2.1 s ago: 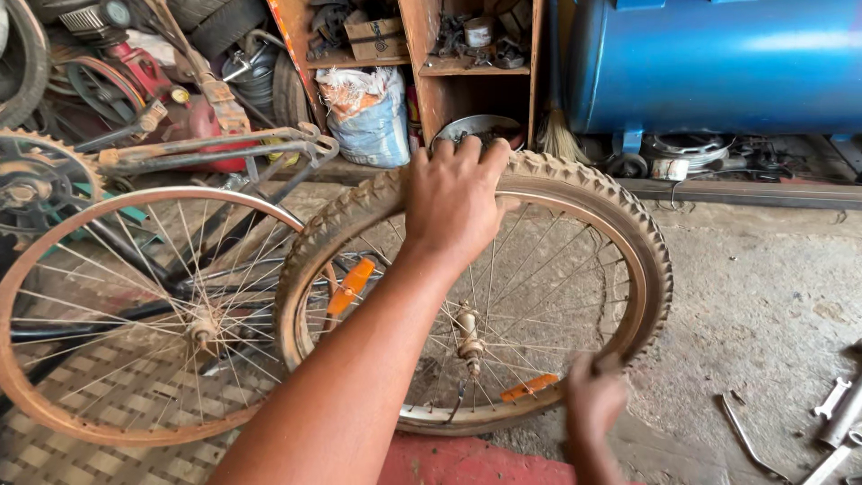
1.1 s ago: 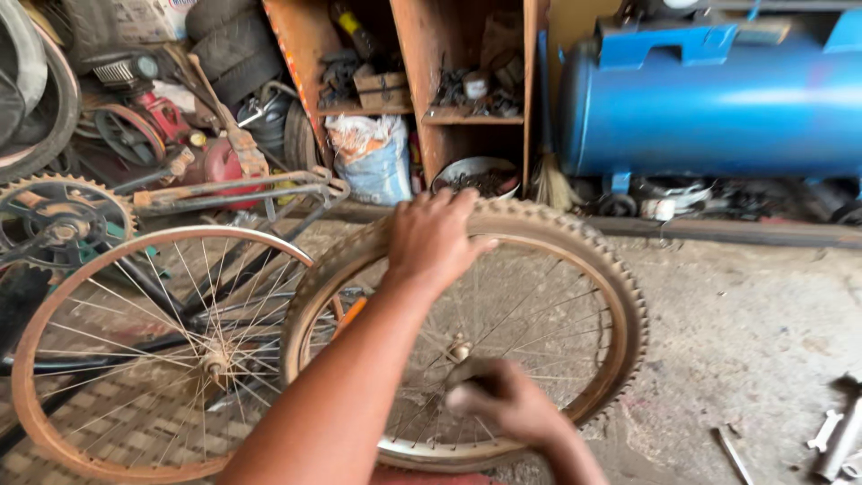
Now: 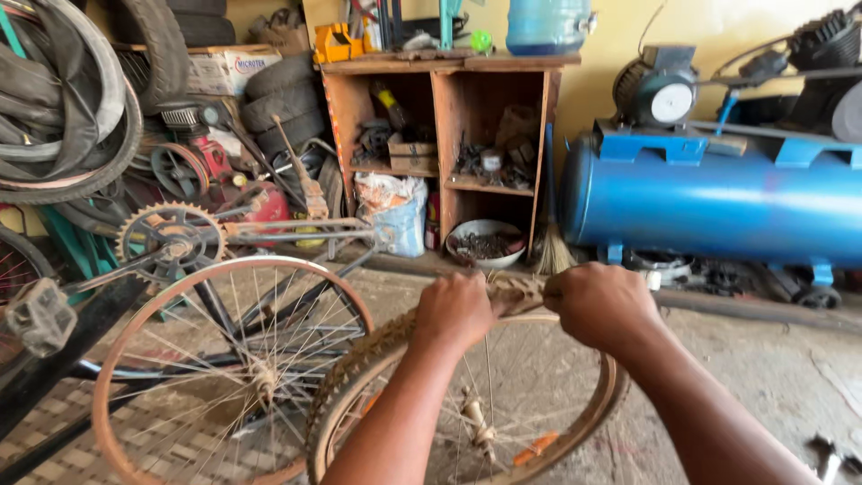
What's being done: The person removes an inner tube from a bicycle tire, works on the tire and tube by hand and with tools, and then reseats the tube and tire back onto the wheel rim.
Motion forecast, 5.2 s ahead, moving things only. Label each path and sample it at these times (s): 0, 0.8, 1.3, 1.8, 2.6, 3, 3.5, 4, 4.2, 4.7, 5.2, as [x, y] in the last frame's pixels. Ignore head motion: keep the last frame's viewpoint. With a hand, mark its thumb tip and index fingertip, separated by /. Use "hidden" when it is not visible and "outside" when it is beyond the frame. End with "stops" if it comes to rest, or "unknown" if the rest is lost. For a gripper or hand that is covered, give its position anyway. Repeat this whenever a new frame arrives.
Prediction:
knobby bicycle tire: [512, 292] [502, 281] [535, 279] [562, 286] [626, 266] [646, 266] [624, 274] [611, 287] [604, 281] [604, 273] [572, 316]
spoked wheel rim with orange reflectors: [475, 415] [475, 397] [495, 390] [516, 402] [647, 369] [638, 376] [625, 375] [616, 384] [610, 381] [584, 387] [551, 416]
flat metal tire lever: hidden [512, 317] [533, 304] [598, 319] hidden hidden hidden hidden hidden hidden hidden
left hand: [527, 291]/[472, 307] [505, 264]/[470, 259] [535, 261]/[495, 263] [575, 284]/[523, 298] [572, 297]/[539, 278] [605, 289]/[570, 278] [582, 304]/[550, 285] [571, 322]/[545, 302] [549, 315]/[521, 311] [607, 282]/[564, 269] [546, 339]/[516, 297]
right hand: [557, 298]/[551, 304] [531, 333]/[532, 335] [528, 312]/[535, 319] [597, 323]/[594, 327] [575, 310]/[574, 305] [618, 302]/[619, 299] [649, 287]/[650, 288] [669, 293]/[670, 298] [645, 294]/[642, 299] [604, 291]/[603, 295] [676, 372]/[679, 395]

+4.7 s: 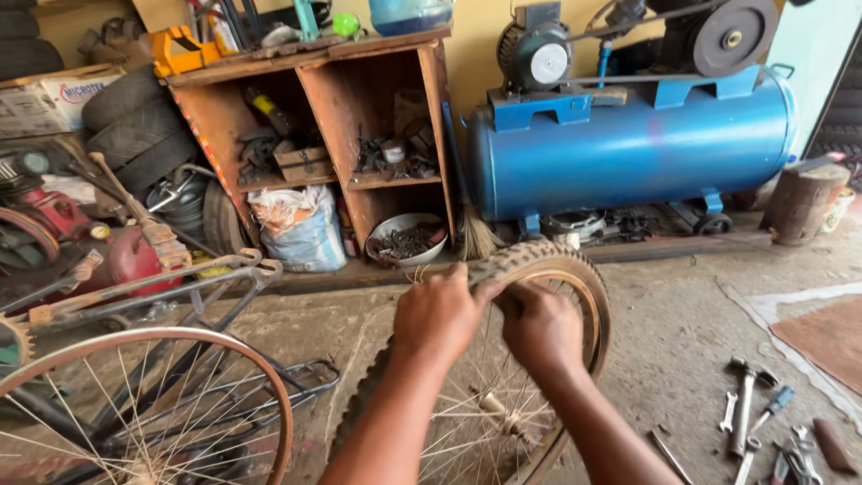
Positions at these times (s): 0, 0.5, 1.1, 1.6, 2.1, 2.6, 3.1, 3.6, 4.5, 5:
knobby bicycle tire: [496, 272] [478, 321] [430, 300] [428, 329] [435, 350] [451, 327] [489, 357] [477, 346] [515, 346] [504, 334]
spoked wheel rim with orange reflectors: [496, 408] [474, 442] [461, 432] [480, 429] [478, 407] [493, 384] [502, 395] [501, 377] [499, 357] [510, 361]
flat metal tire lever: hidden hidden [579, 343] outside stops
left hand: [497, 285]/[456, 274] [437, 374]/[399, 328] [401, 349]/[365, 313] [377, 368]/[374, 371] [345, 327]/[378, 305] [411, 335]/[448, 323] [452, 365]/[483, 364] [454, 343]/[474, 343] [483, 363]/[508, 357] [460, 337]/[468, 341]
right hand: [499, 293]/[501, 296] [597, 347]/[604, 369] [571, 348]/[575, 341] [465, 323]/[456, 317] [410, 479]/[423, 427] [435, 439]/[454, 403] [524, 299]/[516, 300] [477, 367]/[492, 360] [518, 351]/[525, 342] [493, 363]/[505, 353]

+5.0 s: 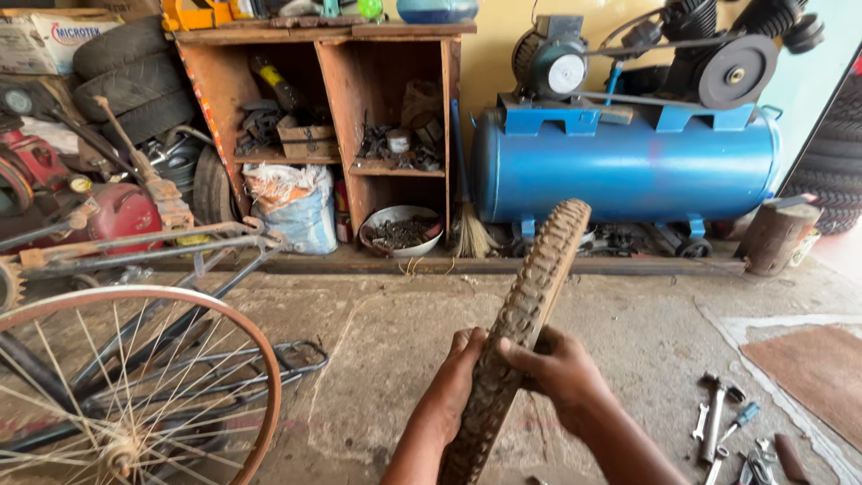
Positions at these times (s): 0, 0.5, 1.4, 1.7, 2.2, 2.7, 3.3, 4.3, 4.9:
knobby bicycle tire: [519, 323] [511, 321] [423, 270] [411, 257] [431, 262] [490, 348] [493, 343] [469, 333] [449, 327]
spoked wheel rim with orange reflectors: [523, 350] [522, 348] [470, 355] [463, 359] [471, 355] [513, 401] [510, 386] [492, 389] [475, 379]
left hand: [479, 321]/[479, 328] [478, 320]/[483, 337] [397, 358]/[381, 335] [362, 364]/[337, 331] [368, 382]/[341, 334] [467, 345]/[473, 366] [482, 305]/[503, 333] [456, 314]/[453, 343] [448, 329]/[457, 324]
right hand: [508, 350]/[514, 343] [497, 360]/[495, 350] [433, 415]/[439, 380] [420, 419]/[426, 397] [416, 351]/[424, 337] [519, 321]/[504, 336] [508, 325]/[501, 337] [483, 351]/[468, 330] [457, 355]/[448, 345]

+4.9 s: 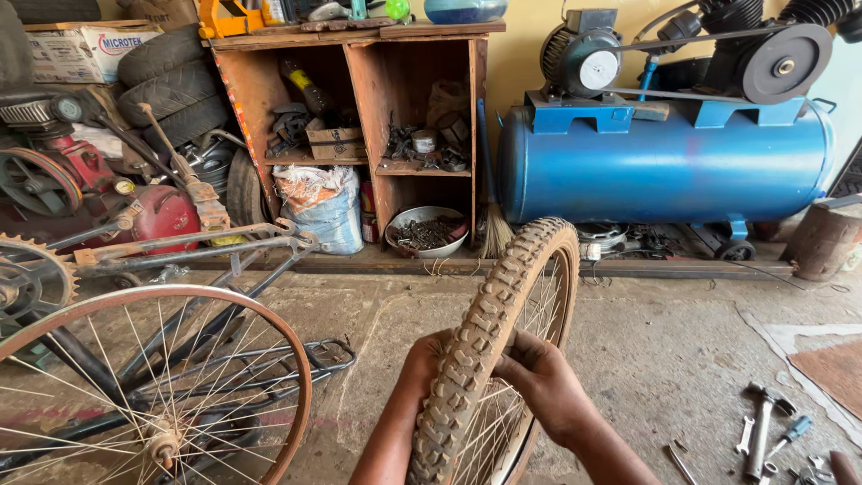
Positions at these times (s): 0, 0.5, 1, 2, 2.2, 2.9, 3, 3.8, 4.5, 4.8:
knobby bicycle tire: [482, 330] [466, 334] [492, 335] [486, 344] [458, 287] [423, 280] [423, 281] [452, 271] [440, 274] [454, 284]
spoked wheel rim with orange reflectors: [509, 384] [508, 387] [520, 394] [508, 410] [469, 394] [452, 403] [455, 404] [462, 401] [451, 403] [463, 404]
black rubber inner tube: hidden [498, 357] [515, 367] [512, 416] [485, 406] [586, 418] [584, 432] [600, 435] [568, 420] [580, 422]
left hand: [481, 333]/[490, 327] [460, 328]/[467, 338] [474, 346]/[484, 356] [401, 334]/[415, 327] [441, 320]/[421, 289] [359, 359]/[335, 332] [362, 363]/[337, 336] [418, 323]/[378, 277] [364, 323]/[341, 299] [398, 328]/[367, 304]
right hand: [491, 360]/[481, 348] [509, 378]/[512, 376] [536, 333]/[523, 333] [534, 301]/[521, 297] [474, 295]/[462, 286] [615, 443]/[614, 409] [593, 426]/[593, 385] [440, 318]/[434, 316] [549, 377]/[573, 332] [562, 305]/[558, 312]

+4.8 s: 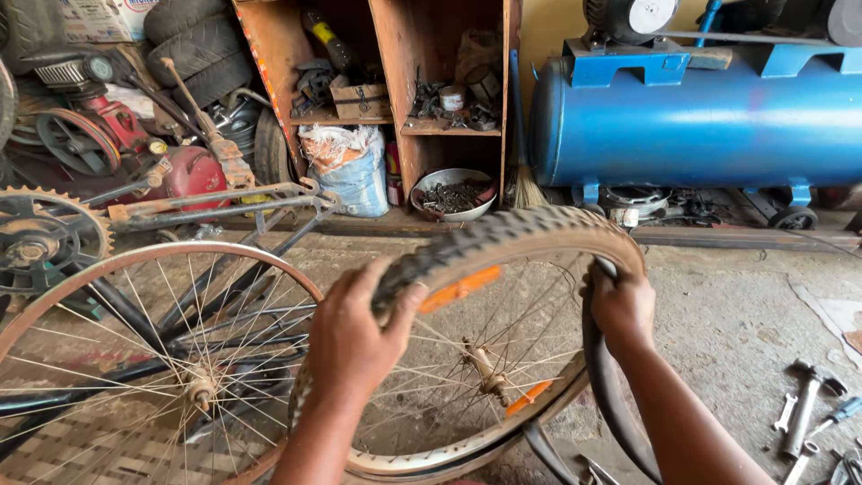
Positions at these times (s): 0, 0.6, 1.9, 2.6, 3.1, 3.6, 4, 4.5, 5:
knobby bicycle tire: [478, 245] [447, 227] [484, 243] [442, 234] [470, 240] [415, 220] [364, 259] [401, 274] [408, 279]
spoked wheel rim with orange reflectors: [483, 368] [467, 364] [481, 344] [458, 337] [469, 333] [438, 337] [412, 331] [435, 333] [427, 335]
black rubber inner tube: [606, 391] [583, 378] [471, 346] [548, 326] [505, 326] [458, 340] [643, 314] [622, 288] [620, 223]
left hand: [418, 289]/[387, 264] [397, 277]/[371, 245] [452, 299]/[416, 250] [390, 297]/[349, 278] [433, 285]/[389, 269] [377, 275]/[335, 273] [384, 288]/[349, 306] [411, 288]/[402, 308] [414, 284]/[404, 291]
right hand: [594, 271]/[589, 279] [554, 309]/[553, 290] [486, 294]/[489, 286] [518, 319]/[546, 273] [520, 281]/[517, 284] [465, 351]/[460, 360] [685, 235]/[677, 245] [633, 279]/[619, 248] [638, 155]/[656, 117]

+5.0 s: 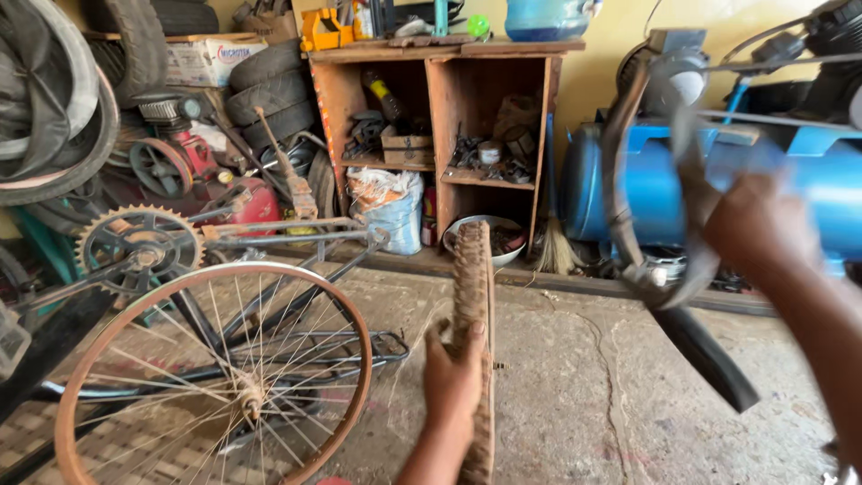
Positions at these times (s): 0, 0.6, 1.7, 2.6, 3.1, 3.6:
knobby bicycle tire: [473, 310] [575, 288] [544, 300] [481, 292] [623, 249] [637, 257]
spoked wheel rim with orange reflectors: [488, 364] [534, 343] [538, 422] [535, 402] [522, 397] [443, 394]
black rubber inner tube: [667, 276] [681, 332] stops
left hand: [482, 314]/[464, 321] [547, 313]/[543, 320] [589, 347]/[594, 377] [559, 305]/[553, 291] [514, 354]/[516, 373] [458, 358]/[451, 362]
right hand: [688, 217]/[704, 186] [568, 316]/[596, 273] [583, 321]/[606, 301] [490, 311]/[508, 255] [642, 255]/[664, 266] [686, 304]/[715, 253]

